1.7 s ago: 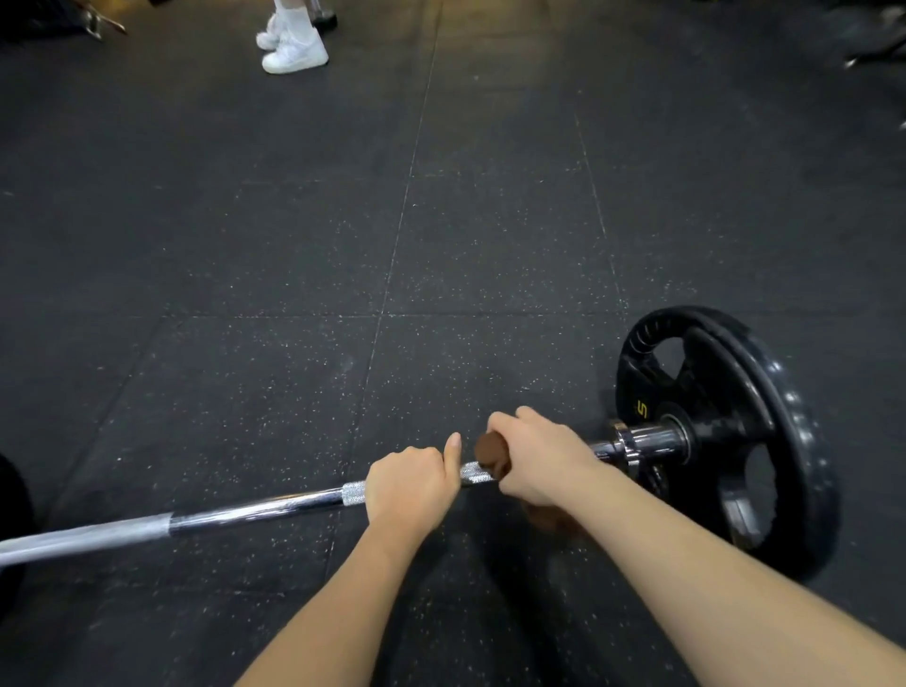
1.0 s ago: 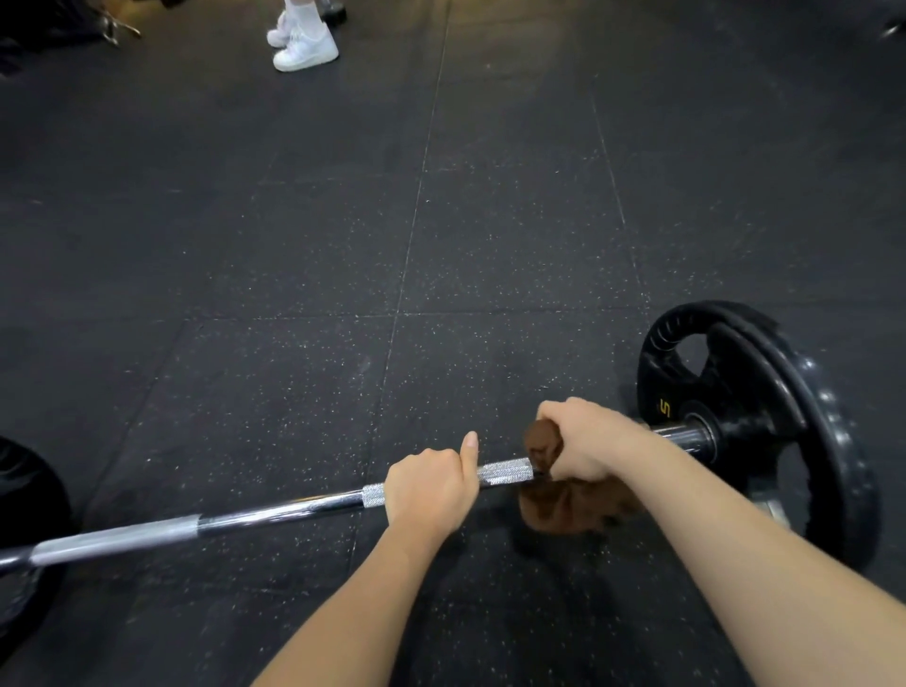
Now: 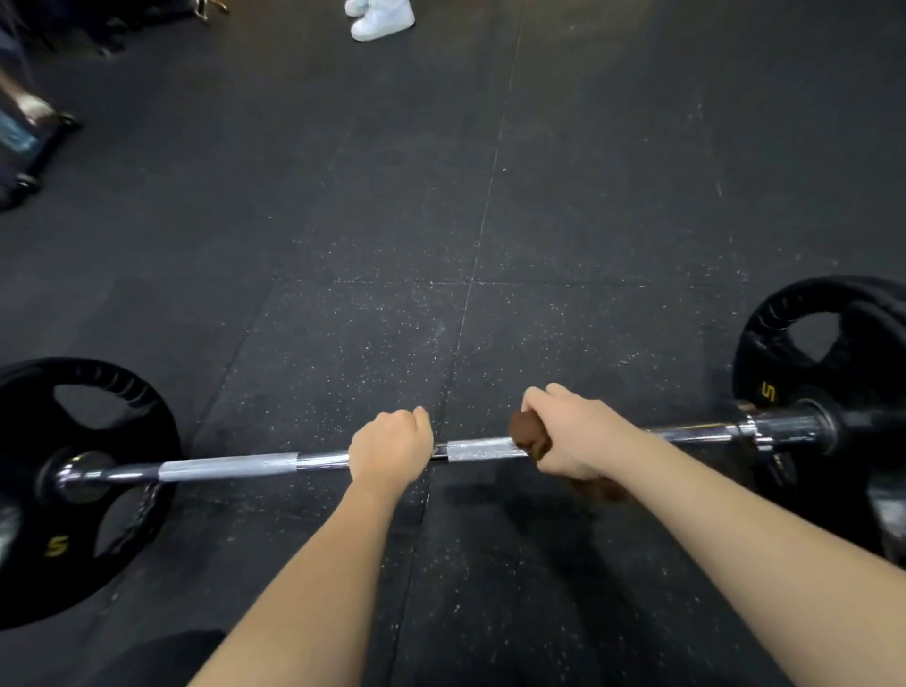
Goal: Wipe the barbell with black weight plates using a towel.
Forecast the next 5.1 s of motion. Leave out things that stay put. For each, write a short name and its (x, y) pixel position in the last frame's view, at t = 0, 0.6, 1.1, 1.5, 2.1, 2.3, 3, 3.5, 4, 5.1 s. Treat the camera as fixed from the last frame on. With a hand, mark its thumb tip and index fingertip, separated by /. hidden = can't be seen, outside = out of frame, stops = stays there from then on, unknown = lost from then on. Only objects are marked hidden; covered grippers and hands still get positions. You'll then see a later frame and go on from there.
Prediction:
brown towel: (545, 448) (473, 450) (490, 457) (455, 449) (362, 457) (374, 458) (343, 460) (300, 467) (288, 460) (216, 434)
left hand: (407, 413)/(410, 446) (403, 414)/(414, 427) (399, 398)/(409, 425) (307, 383)/(351, 395) (259, 444)/(258, 442) (269, 435)/(270, 412) (256, 431)/(259, 476) (256, 422)/(262, 462) (209, 424)/(213, 399) (153, 399)/(144, 397)
right hand: (541, 454)/(531, 423) (467, 467)/(455, 431) (472, 468)/(456, 430) (424, 462)/(407, 428) (332, 469)/(326, 429) (356, 468)/(355, 430) (354, 487)/(326, 450) (283, 474)/(283, 438) (260, 493)/(275, 433) (330, 475)/(366, 450)

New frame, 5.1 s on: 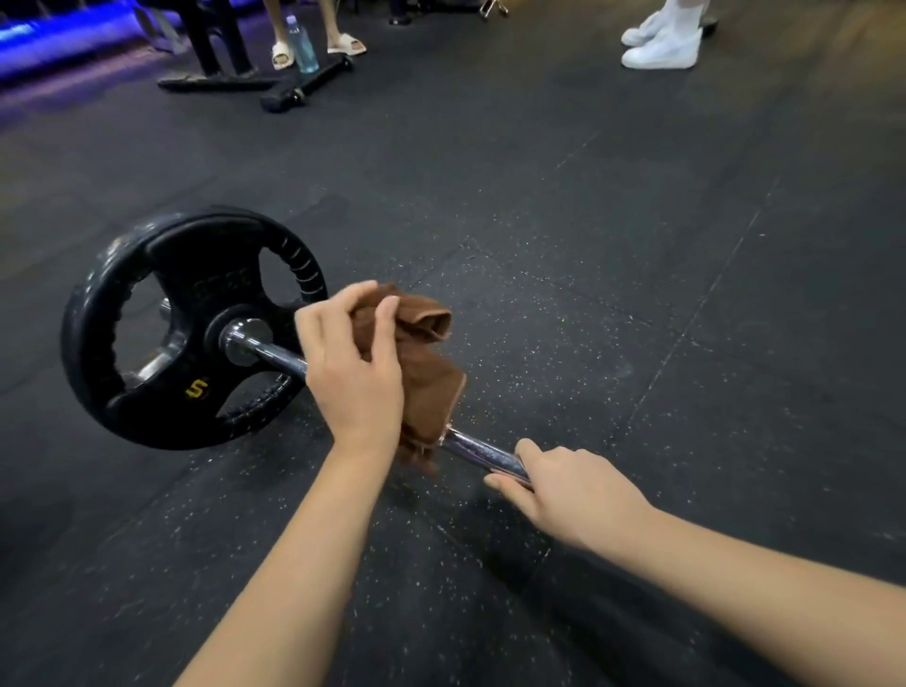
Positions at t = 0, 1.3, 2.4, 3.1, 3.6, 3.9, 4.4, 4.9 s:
brown towel: (416, 371) (396, 405) (375, 397) (376, 382) (340, 357) (359, 359) (345, 362) (295, 333)
left hand: (383, 304)/(373, 298) (397, 376)/(385, 382) (407, 401)/(390, 398) (409, 385)/(389, 377) (349, 343)/(343, 341) (349, 353)/(349, 342) (355, 351)/(353, 349) (295, 322)/(289, 319)
right hand: (489, 477)/(530, 470) (486, 487)/(533, 490) (468, 501)/(517, 521) (479, 482)/(529, 499) (486, 470)/(535, 484) stops

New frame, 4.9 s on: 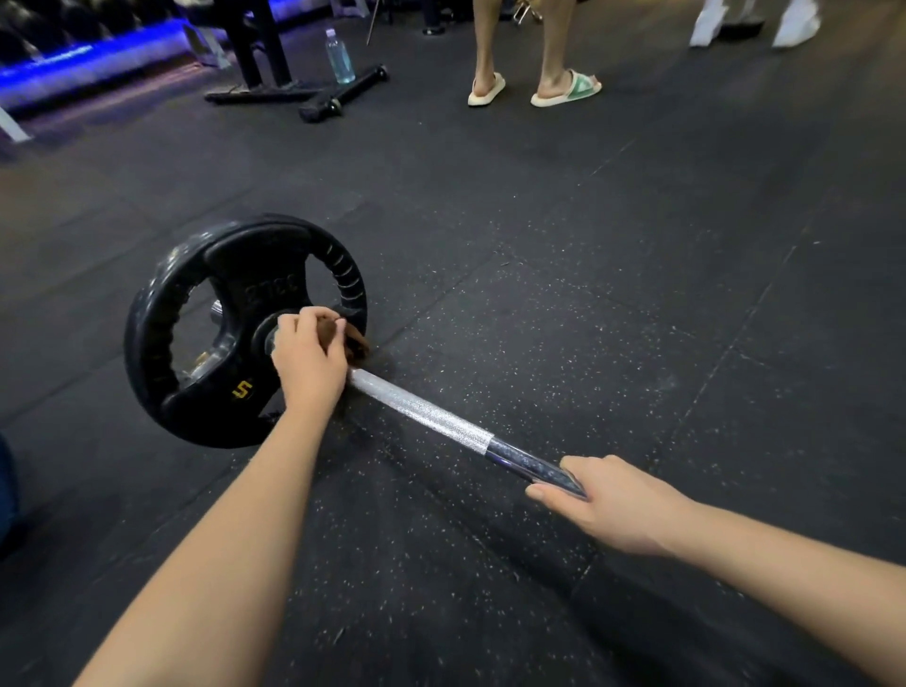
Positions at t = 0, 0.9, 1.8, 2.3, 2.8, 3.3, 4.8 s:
brown towel: (337, 339) (339, 346) (340, 389) (383, 413) (407, 439) (348, 403) (395, 422)
left hand: (338, 328)/(332, 325) (349, 336)/(339, 325) (289, 362)/(334, 361) (334, 359)/(376, 367) (378, 414)/(402, 400) (289, 381)/(335, 366) (366, 379)/(406, 370)

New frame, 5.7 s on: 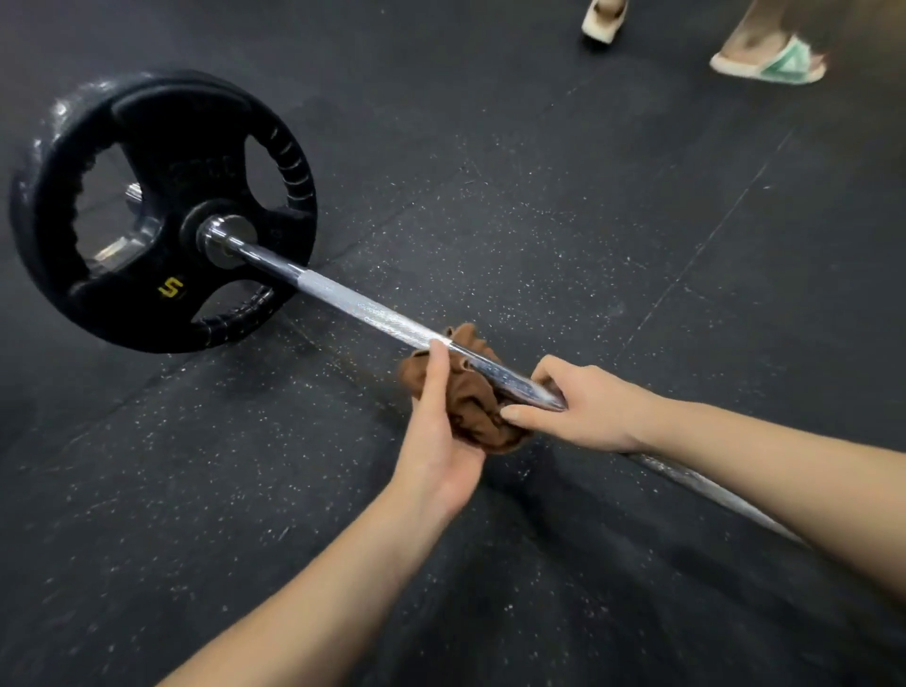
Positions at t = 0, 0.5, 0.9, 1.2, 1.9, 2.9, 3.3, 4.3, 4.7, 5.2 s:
brown towel: (464, 392) (517, 412) (565, 436) (630, 488) (707, 525) (716, 503) (787, 540) (835, 568) (828, 556) outside
left hand: (448, 341)/(474, 334) (502, 360)/(523, 349) (548, 377)/(567, 372) (650, 442)/(628, 412) (735, 477)/(736, 494) (678, 408)/(588, 435) (683, 413)/(582, 436) (679, 410)/(575, 428) stops
right hand: (503, 413)/(539, 398) (615, 421)/(666, 468) (640, 398)/(671, 453) (668, 424)/(693, 461) (676, 554)/(650, 500) (693, 533)/(674, 482) (777, 585)/(754, 517) (823, 587)/(819, 531) (814, 577)/(814, 518) (886, 616)/(884, 564)

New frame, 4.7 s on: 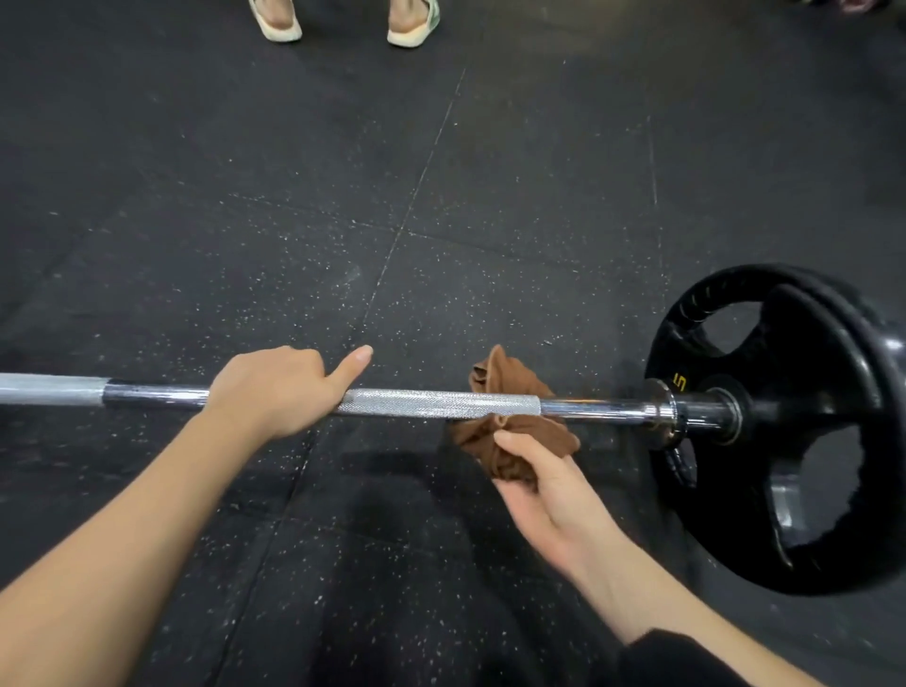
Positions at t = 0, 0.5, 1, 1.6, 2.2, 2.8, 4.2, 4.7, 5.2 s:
brown towel: (510, 418) (570, 418) (587, 419) (550, 410) (514, 417) (535, 423) (538, 461) (525, 463) (524, 456)
left hand: (366, 352)/(299, 407) (366, 352)/(299, 406) (365, 354)/(301, 408) (369, 352)/(300, 400) (359, 358)/(309, 400) (355, 361)/(322, 391) (344, 378)/(308, 408) (346, 374)/(307, 408) (351, 382)/(306, 415)
right hand: (499, 440)/(500, 393) (549, 442)/(549, 403) (571, 438)/(575, 395) (536, 432)/(535, 391) (503, 436)/(504, 398) (521, 435)/(531, 402) (506, 481)/(559, 433) (490, 487)/(563, 428) (479, 484)/(566, 422)

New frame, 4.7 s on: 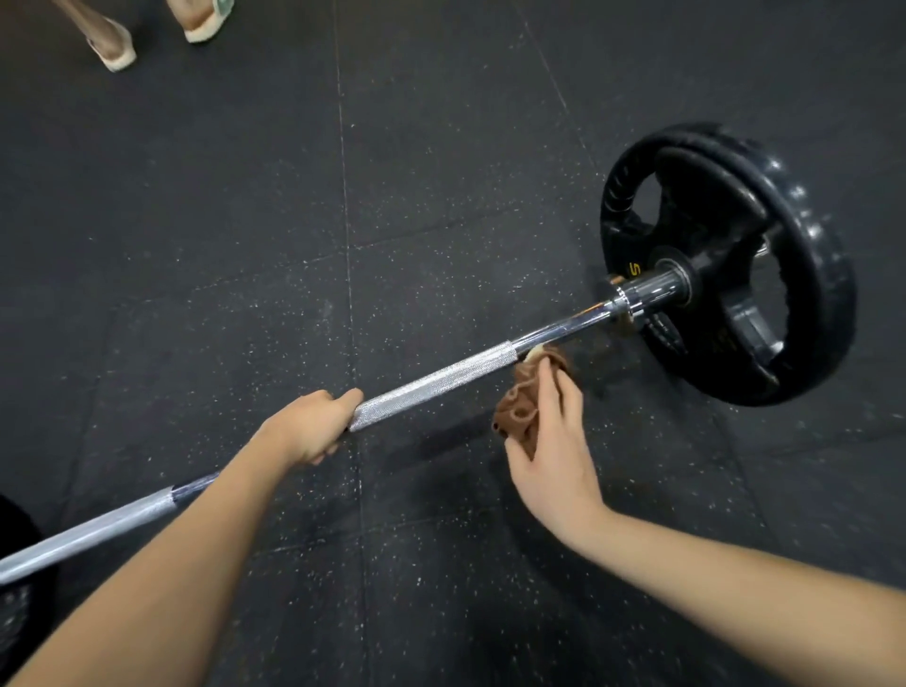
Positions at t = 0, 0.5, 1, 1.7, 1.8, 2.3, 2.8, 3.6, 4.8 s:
brown towel: (525, 401) (521, 397) (528, 391) (466, 400) (460, 408) (441, 421) (482, 387) (468, 391) (445, 385)
right hand: (506, 433)/(543, 358) (496, 435)/(542, 353) (517, 430)/(548, 346) (458, 438)/(503, 363) (456, 443)/(501, 369) (445, 429)/(492, 361) (488, 385)/(543, 330) (477, 382)/(548, 338) (438, 397)/(513, 350)

